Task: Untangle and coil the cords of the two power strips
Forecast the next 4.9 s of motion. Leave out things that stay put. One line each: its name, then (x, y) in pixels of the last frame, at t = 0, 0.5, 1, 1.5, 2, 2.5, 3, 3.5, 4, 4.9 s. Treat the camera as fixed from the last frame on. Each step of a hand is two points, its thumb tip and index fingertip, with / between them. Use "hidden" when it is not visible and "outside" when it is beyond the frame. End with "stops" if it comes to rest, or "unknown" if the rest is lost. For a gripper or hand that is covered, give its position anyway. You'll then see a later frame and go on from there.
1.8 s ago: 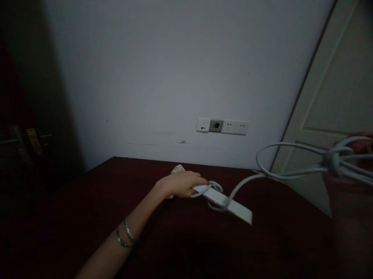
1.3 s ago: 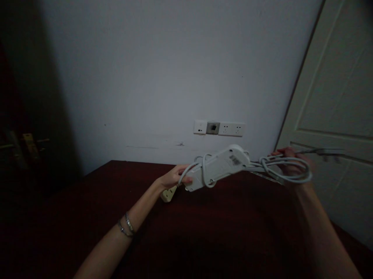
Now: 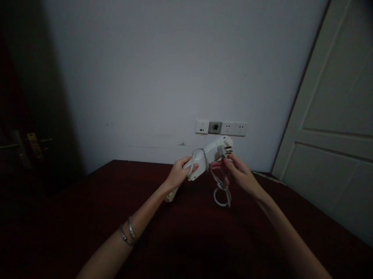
white power strip with blue sockets and gray cord: (207, 157) (207, 161) (204, 176) (205, 173) (196, 163) (195, 167) (194, 160) (199, 162) (206, 168) (197, 167)
left hand: (198, 164)/(198, 162) (201, 172)/(192, 158) (195, 182)/(203, 165) (202, 177)/(205, 165) (188, 169)/(194, 155) (183, 171)/(191, 157) (184, 162)/(189, 153) (185, 167)/(192, 153) (193, 170)/(199, 159) (191, 165)/(198, 167)
right hand: (224, 159)/(222, 162) (220, 160)/(219, 164) (219, 159)/(218, 164) (219, 162)/(218, 160) (212, 168)/(211, 159) (201, 188)/(197, 183) (206, 176)/(200, 170) (204, 180)/(199, 175) (204, 185)/(201, 186) (210, 178)/(207, 164)

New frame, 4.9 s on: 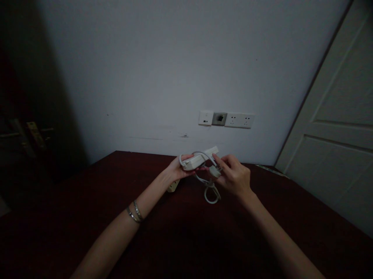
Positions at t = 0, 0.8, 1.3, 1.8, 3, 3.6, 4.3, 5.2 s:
white power strip with blue sockets and gray cord: (200, 159) (216, 165) (229, 177) (219, 187) (232, 183) (230, 185) (206, 200) (222, 228)
left hand: (194, 157)/(201, 159) (209, 164)/(212, 157) (224, 191)/(224, 167) (191, 192)/(220, 183) (219, 183)/(222, 178) (206, 176)/(217, 171) (231, 201)/(223, 167) (235, 250)/(260, 221)
right hand: (213, 169)/(211, 155) (239, 145)/(238, 145) (254, 140)/(250, 143) (247, 144)/(237, 150) (263, 146)/(251, 146) (256, 147)/(242, 150) (212, 159)/(212, 165) (236, 143)/(232, 153)

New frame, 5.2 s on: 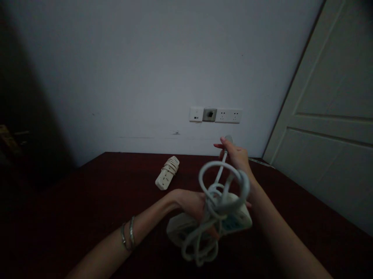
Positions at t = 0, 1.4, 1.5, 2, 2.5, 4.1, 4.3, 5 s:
white power strip with blue sockets and gray cord: (210, 221) (176, 182) (175, 183) (179, 170) (187, 169) (188, 174) stops
cream power strip with cream cord: (167, 173) (167, 173) (167, 173) (167, 173) (167, 173) (166, 173) (165, 173) (171, 151)
left hand: (220, 241)/(245, 211) (193, 165)/(194, 169) (193, 166)/(194, 170) (185, 179)/(190, 177) (163, 157)/(167, 156) (173, 177)/(171, 168) (171, 176)/(171, 168) (174, 159)/(178, 147)
right hand: (222, 139)/(220, 148) (195, 164)/(202, 157) (196, 164)/(203, 156) (202, 162)/(208, 155) (199, 161)/(205, 161) (212, 165)/(213, 161) (209, 161)/(209, 157) (182, 154)/(184, 150)

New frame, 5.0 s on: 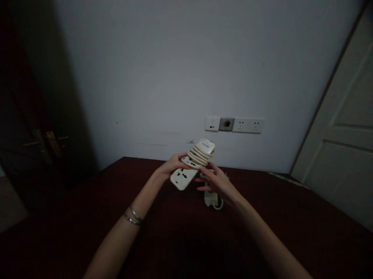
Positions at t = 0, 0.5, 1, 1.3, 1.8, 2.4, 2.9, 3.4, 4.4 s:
cream power strip with cream cord: (193, 164) (209, 165) (213, 171) (211, 170) (209, 171) (213, 169) (233, 169) (230, 190) (235, 182)
left hand: (191, 170)/(196, 157) (210, 176)/(204, 152) (198, 155)/(196, 157) (206, 165)/(201, 163) (201, 167)/(200, 167) (208, 171)/(207, 160) (197, 177)/(204, 167) (169, 142)/(168, 136) (143, 144)/(139, 142)
right hand: (201, 166)/(202, 161) (206, 164)/(206, 160) (213, 165)/(207, 164) (207, 167)/(207, 156) (205, 168)/(208, 157) (212, 162)/(213, 156) (237, 158)/(230, 158) (219, 184)/(218, 165) (245, 192)/(234, 177)

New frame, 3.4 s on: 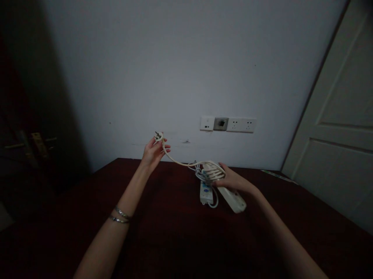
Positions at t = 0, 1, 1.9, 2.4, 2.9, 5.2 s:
cream power strip with cream cord: (224, 188) (230, 180) (215, 165) (214, 165) (208, 172) (269, 169)
left hand: (163, 142)/(162, 135) (138, 145)/(133, 143) (203, 163)/(204, 167) (204, 164)/(206, 170) (185, 153)/(179, 155) (119, 144)/(121, 145)
right hand: (214, 183)/(213, 164) (239, 189)/(228, 175) (219, 174)/(222, 163) (218, 174)/(219, 166) (215, 182)/(212, 170) (276, 181)/(264, 163)

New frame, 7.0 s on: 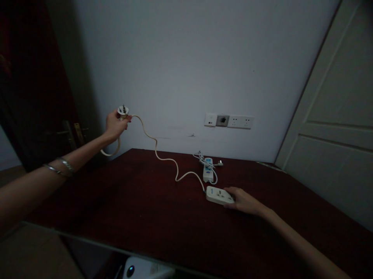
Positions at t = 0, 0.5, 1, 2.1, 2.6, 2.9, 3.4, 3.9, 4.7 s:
cream power strip with cream cord: (220, 196) (222, 196) (239, 203) (236, 203) (237, 204) (239, 204) stops
left hand: (132, 117)/(127, 115) (147, 132)/(144, 132) (172, 153)/(170, 150) (163, 162)/(161, 159) (147, 187)/(166, 188) (167, 188)/(181, 192) (171, 169)/(173, 173) (176, 172)/(182, 175) (185, 174)/(185, 181)
right hand: (226, 206)/(223, 190) (226, 207)/(225, 186) (194, 186)/(191, 181) (212, 168)/(208, 169) (203, 163)/(198, 162) (189, 167)/(185, 172) (184, 185)/(180, 182) (193, 188)/(186, 188) (197, 182)/(195, 167)

